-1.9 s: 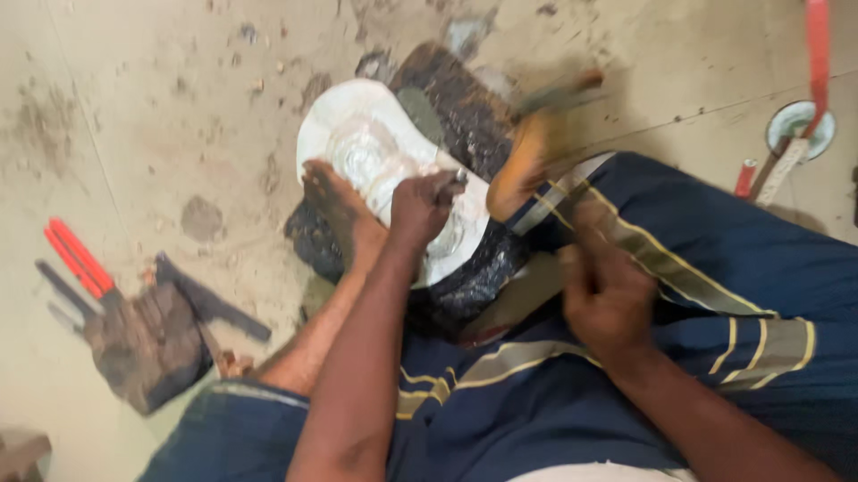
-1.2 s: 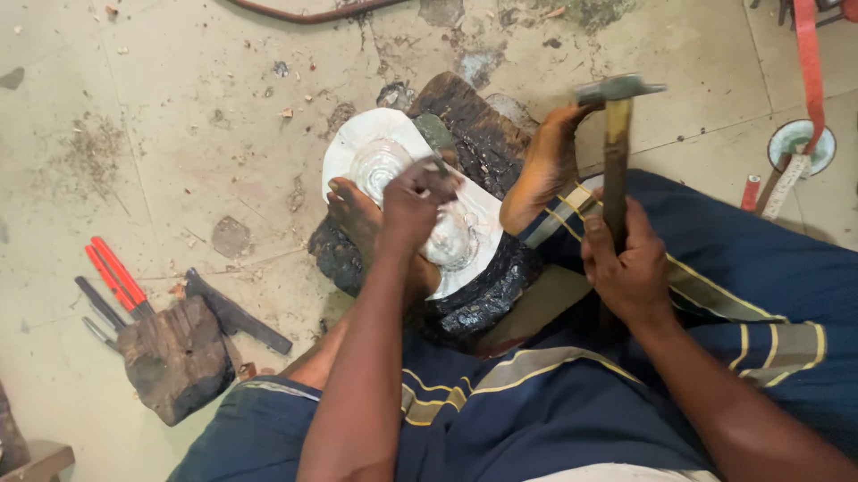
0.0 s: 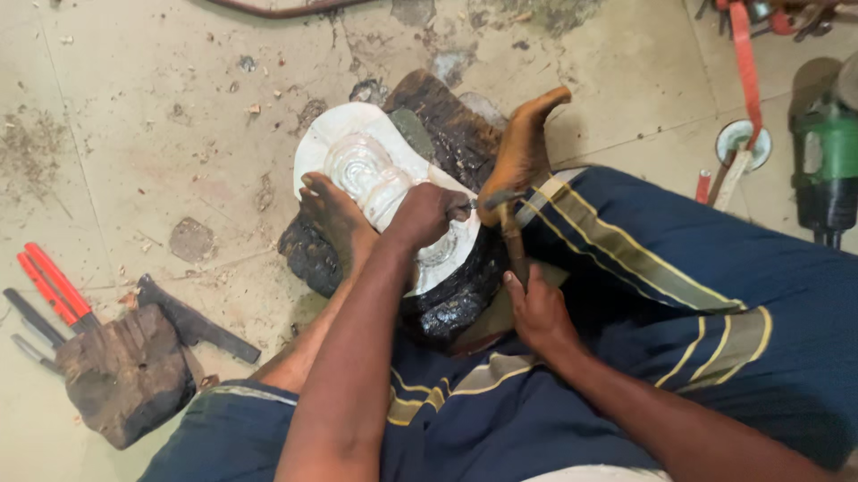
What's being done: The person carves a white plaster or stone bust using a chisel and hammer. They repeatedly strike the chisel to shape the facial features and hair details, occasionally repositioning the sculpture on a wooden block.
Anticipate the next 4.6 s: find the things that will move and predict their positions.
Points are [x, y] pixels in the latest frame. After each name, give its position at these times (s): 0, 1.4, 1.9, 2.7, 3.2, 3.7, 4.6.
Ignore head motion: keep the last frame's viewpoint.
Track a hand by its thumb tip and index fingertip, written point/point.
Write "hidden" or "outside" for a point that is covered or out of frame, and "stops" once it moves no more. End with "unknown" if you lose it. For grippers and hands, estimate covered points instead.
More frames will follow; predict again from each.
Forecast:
wooden-handled hammer: [512, 241] [609, 214] [556, 204] [544, 197] [527, 191] [565, 136] [528, 191]
small metal chisel: [464, 206] [464, 198] [379, 157] [456, 181] [471, 177] stops
left hand: [449, 215]/[467, 209] [451, 208]/[464, 203] [393, 169]/[404, 164] [464, 186]/[460, 148] [461, 189]/[465, 154] [458, 179]/[465, 148] [461, 185]/[458, 137]
right hand: [532, 274]/[541, 274] [558, 252]/[559, 257] [536, 241]/[546, 246] [549, 239]/[555, 196] [543, 233]/[541, 188] [566, 206]/[561, 182] [555, 213]/[547, 174]

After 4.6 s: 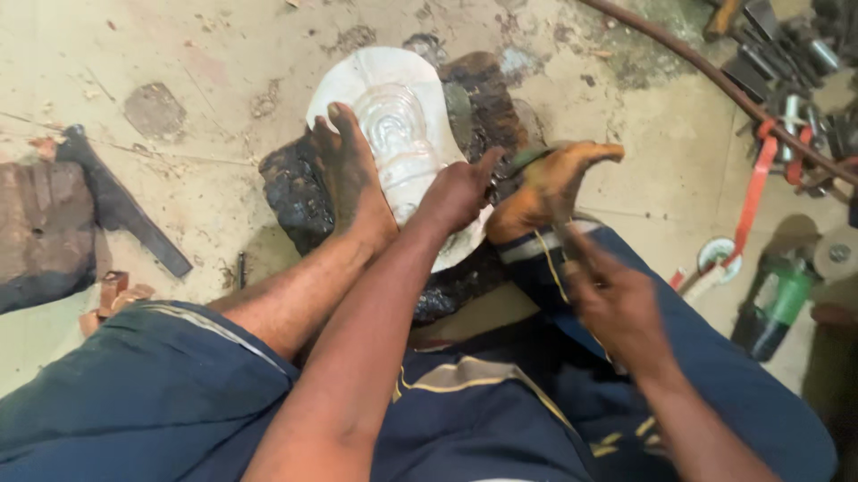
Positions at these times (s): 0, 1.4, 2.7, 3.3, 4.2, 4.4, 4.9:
wooden-handled hammer: [563, 230] [635, 168] [565, 232] [623, 187] [597, 194] [581, 209] [561, 179]
small metal chisel: [489, 185] [486, 191] [483, 193] [484, 188] [466, 173] [459, 180] [451, 200]
left hand: [478, 191]/[499, 144] [482, 204]/[485, 134] [480, 200]/[504, 136] [470, 201]/[496, 134] [473, 179]/[462, 149] [472, 189]/[465, 168] [448, 209]/[425, 156]
right hand: [581, 263]/[587, 223] [619, 248]/[618, 210] [597, 262]/[599, 243] [608, 251]/[620, 213] [591, 269]/[605, 220] [591, 281]/[603, 231] [567, 268]/[569, 216]

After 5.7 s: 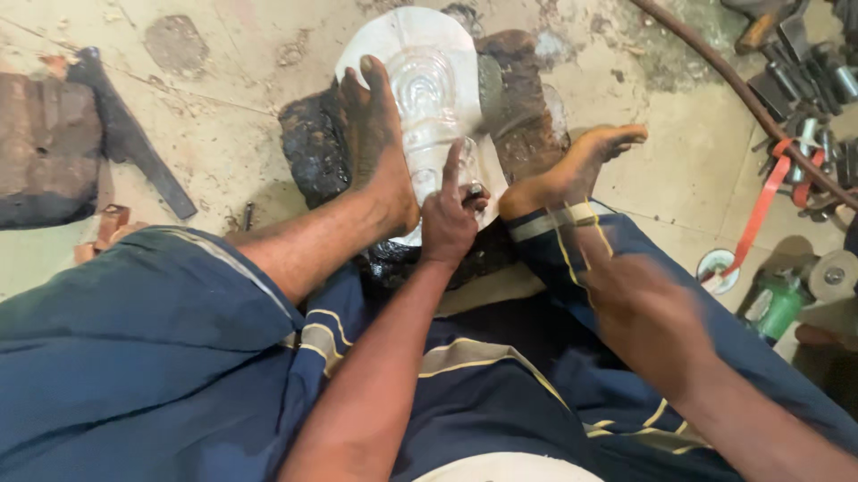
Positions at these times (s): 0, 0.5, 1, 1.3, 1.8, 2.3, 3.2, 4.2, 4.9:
wooden-handled hammer: [566, 221] [550, 215] [745, 175] [656, 157] [636, 170] [558, 226] [746, 171] [586, 200] [545, 199]
small metal chisel: [475, 194] [471, 202] [474, 193] [473, 189] [478, 189] [473, 191] [476, 176] [477, 162] [447, 181]
left hand: [470, 197]/[452, 136] [474, 191]/[445, 137] [465, 195]/[456, 139] [471, 194]/[453, 138] [477, 195]/[457, 135] [479, 188]/[454, 128] [475, 186]/[462, 126] [483, 167]/[458, 111] [457, 189]/[436, 142]
right hand: [619, 262]/[633, 200] [585, 284]/[582, 234] [651, 261]/[678, 202] [638, 269]/[645, 224] [631, 255]/[641, 230] [606, 269]/[605, 235] [681, 240]/[710, 192] [605, 275]/[614, 234] [581, 276]/[586, 220]

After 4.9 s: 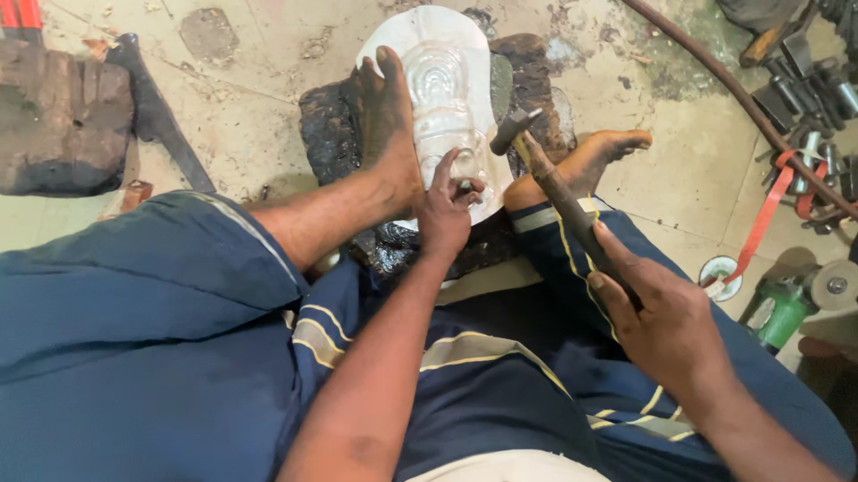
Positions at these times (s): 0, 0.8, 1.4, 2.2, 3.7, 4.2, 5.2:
wooden-handled hammer: [563, 204] [530, 220] [564, 224] [551, 227] [538, 215] [616, 248] [567, 243]
small metal chisel: [465, 186] [468, 189] [468, 187] [475, 183] [463, 181] [451, 109] [500, 148]
left hand: [474, 194]/[457, 149] [466, 195]/[448, 138] [461, 198]/[454, 141] [460, 195]/[453, 138] [473, 183]/[448, 133] [456, 111]/[414, 75] [509, 155]/[516, 130]
right hand: [594, 279]/[602, 226] [578, 290]/[559, 246] [587, 284]/[590, 252] [570, 290]/[569, 254] [577, 288]/[567, 243] [602, 317]/[641, 267] [566, 296]/[579, 265]

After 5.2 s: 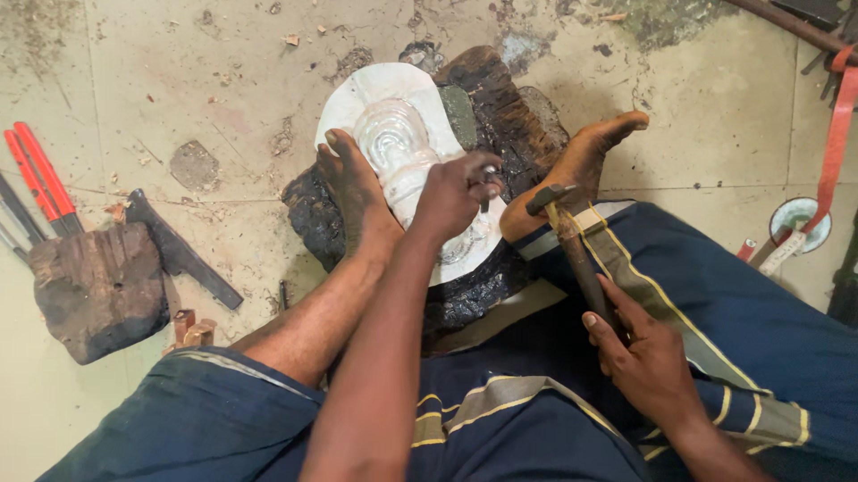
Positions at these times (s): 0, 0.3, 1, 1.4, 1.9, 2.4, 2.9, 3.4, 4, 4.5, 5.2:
wooden-handled hammer: [579, 261] [599, 247] [616, 223] [576, 235] [608, 225] [699, 192] [582, 241] [563, 248] [598, 235] [598, 239] [582, 238]
small metal chisel: [485, 183] [507, 190] [505, 204] [504, 205] [496, 209] [502, 204] [495, 211] [492, 208] [376, 138] [371, 148] [429, 142]
left hand: [495, 187]/[496, 160] [511, 212]/[514, 188] [510, 210]/[504, 204] [510, 210]/[502, 200] [506, 210]/[503, 198] [502, 211]/[492, 203] [502, 213]/[503, 201] [498, 211]/[496, 201] [378, 128]/[373, 120] [376, 138]/[372, 131] [439, 141]/[437, 131]
right hand: [590, 320]/[600, 280] [600, 301]/[613, 257] [634, 265]/[631, 252] [608, 276]/[610, 260] [613, 273]/[625, 232] [642, 257]/[668, 218] [593, 281]/[604, 240] [587, 288]/[595, 251] [590, 282]/[607, 242] [589, 282]/[606, 248] [579, 287]/[591, 255]

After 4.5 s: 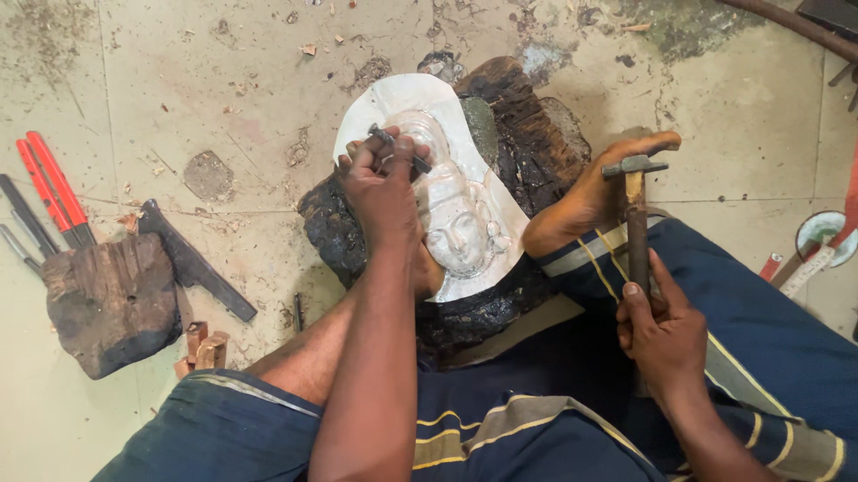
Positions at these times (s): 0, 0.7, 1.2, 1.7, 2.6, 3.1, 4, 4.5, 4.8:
wooden-handled hammer: [638, 241] [620, 239] [606, 243] [636, 193] [654, 178] [619, 190] [590, 204] [733, 171] [652, 181]
small metal chisel: [399, 147] [458, 138] [470, 145] [501, 145] stops
left hand: [405, 137]/[400, 130] [469, 138]/[466, 126] [492, 154]/[487, 116] [508, 160]/[507, 128] [507, 156]/[509, 127] [511, 167]/[505, 160] [513, 160]/[506, 149] [505, 162]/[492, 155] [509, 161]/[491, 154]
right hand: [627, 287]/[645, 250] [617, 291]/[630, 257] [609, 290]/[619, 260] [636, 264]/[655, 215] [642, 244]/[668, 196] [612, 253]/[623, 211] [620, 246]/[622, 209] [690, 221]/[709, 179] [639, 226]/[645, 188]

